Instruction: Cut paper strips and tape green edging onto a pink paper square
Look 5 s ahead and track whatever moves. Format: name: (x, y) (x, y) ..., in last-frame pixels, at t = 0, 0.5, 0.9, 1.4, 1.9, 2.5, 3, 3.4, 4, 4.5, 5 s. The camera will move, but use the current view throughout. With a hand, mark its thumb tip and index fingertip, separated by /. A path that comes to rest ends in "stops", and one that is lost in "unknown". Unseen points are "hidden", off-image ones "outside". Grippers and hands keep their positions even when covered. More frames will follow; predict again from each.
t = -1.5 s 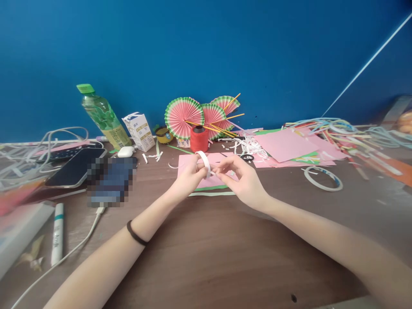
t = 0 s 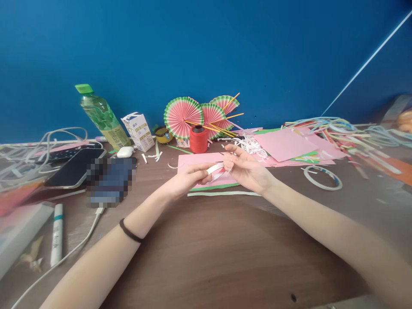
white double-sided tape roll: (206, 173) (191, 170) (181, 168) stops
short piece of white tape: (216, 167) (215, 169) (213, 168) (211, 182) (234, 170) (234, 171) hidden hidden hidden hidden hidden
right hand: (229, 160)/(226, 151) (224, 163)/(224, 157) (223, 167)/(223, 161) (232, 168)/(228, 168) (230, 192)/(238, 196) (233, 193)/(237, 196) (228, 191)/(237, 196) (225, 193)/(235, 197) (225, 192)/(236, 197) (221, 192)/(235, 197) (219, 193)/(234, 197)

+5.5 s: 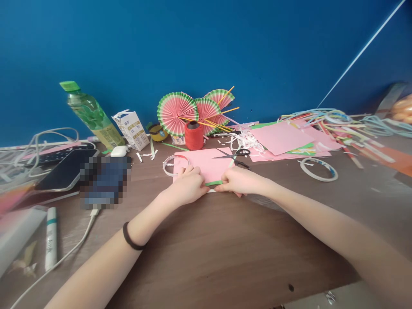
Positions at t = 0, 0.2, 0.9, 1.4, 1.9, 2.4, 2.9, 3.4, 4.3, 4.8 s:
white double-sided tape roll: (176, 166) (176, 166) (176, 166) (176, 166) (177, 164) (188, 158) (200, 163) (202, 167) (202, 165) (197, 161)
pale green paper strip: (213, 191) (213, 191) (212, 190) (211, 190) (218, 190) (227, 187) stops
left hand: (209, 188)/(200, 192) (209, 188)/(199, 191) (201, 189)/(190, 190) (199, 191)/(193, 191) (180, 173)/(180, 172) (189, 164)/(187, 166) (200, 167)/(202, 170) (205, 171)/(202, 179) (202, 170)/(198, 176) (195, 164)/(198, 169)
right hand: (215, 190)/(231, 192) (215, 190)/(231, 192) (216, 190)/(231, 193) (216, 190)/(231, 192) (221, 190)/(237, 190) (223, 167)/(225, 172) (216, 164)/(207, 157) (214, 165)/(218, 165) (215, 168)/(217, 172) (217, 165)/(221, 168)

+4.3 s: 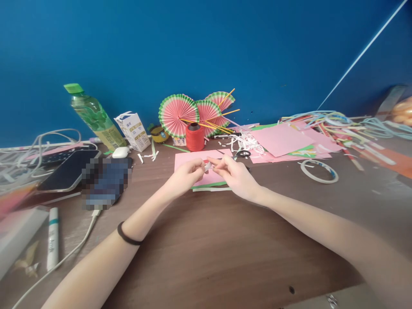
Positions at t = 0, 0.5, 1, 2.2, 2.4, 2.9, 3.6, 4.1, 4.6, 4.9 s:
white double-sided tape roll: (203, 167) (198, 162) (173, 164) stops
pale green paper strip: (225, 189) (225, 189) (218, 188) (221, 176) (219, 174) (221, 177) (221, 184) stops
left hand: (203, 171)/(200, 177) (197, 165)/(199, 170) (182, 166)/(179, 173) (145, 159)/(145, 157) (153, 154)/(157, 148) (202, 182)/(202, 188) (207, 196)/(209, 197) stops
right hand: (216, 170)/(218, 173) (218, 166)/(222, 169) (211, 191)/(203, 181) (214, 178)/(212, 167) (215, 178)/(211, 170) (216, 179)/(211, 171) (207, 192)/(212, 194) stops

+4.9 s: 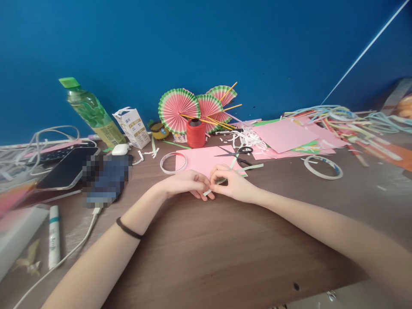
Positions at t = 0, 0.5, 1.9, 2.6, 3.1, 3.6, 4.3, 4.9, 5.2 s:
pale green paper strip: (223, 181) (223, 180) (238, 165) (237, 163) (236, 161) (232, 163) (231, 164) stops
left hand: (209, 191)/(213, 193) (209, 195)/(214, 195) (211, 184)/(208, 189) stops
right hand: (211, 187)/(215, 190) (213, 184)/(216, 188) (213, 178)/(217, 183) (210, 181)/(210, 184) stops

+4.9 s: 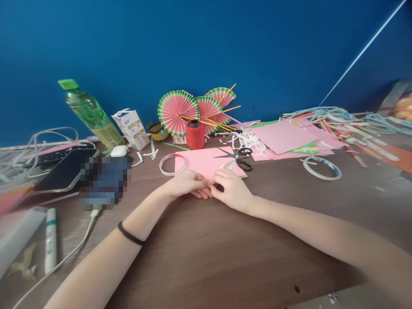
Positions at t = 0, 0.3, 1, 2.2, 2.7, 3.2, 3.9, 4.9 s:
pale green paper strip: (229, 166) (227, 165) (228, 164) (227, 170) (227, 170) (228, 170) (212, 184) (210, 178)
left hand: (212, 187)/(212, 192) (210, 187)/(212, 192) (211, 186)/(210, 191) (210, 187)/(209, 191) (209, 186)/(208, 191) (209, 186)/(208, 191) (207, 178)/(211, 189) (211, 182)/(210, 186)
right hand: (212, 185)/(214, 191) (211, 185)/(215, 191) (215, 179)/(215, 184) (249, 143)/(240, 145) (254, 140)/(249, 136) (258, 142)/(251, 137) (213, 182)/(214, 185) (218, 163)/(214, 163)

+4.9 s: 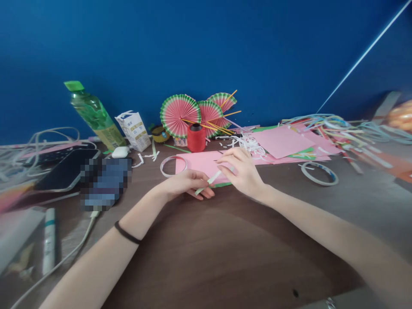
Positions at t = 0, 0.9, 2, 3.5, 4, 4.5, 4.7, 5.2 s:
pale green paper strip: (212, 180) (217, 174) (209, 177) (216, 181) (216, 184) (212, 187) (208, 190) (209, 190)
left hand: (213, 185)/(212, 188) (218, 175)/(221, 180) (214, 175)/(216, 177) (212, 186)/(215, 193) (211, 190)/(215, 198) (199, 187)/(203, 193) (205, 174)/(208, 182) (212, 189)/(215, 193)
right hand: (219, 167)/(216, 166) (220, 171)/(214, 175) (233, 154)/(228, 156) (215, 186)/(216, 181) (216, 190)/(219, 185) (231, 180)/(227, 180) (224, 185)/(217, 182) (218, 179)/(218, 178)

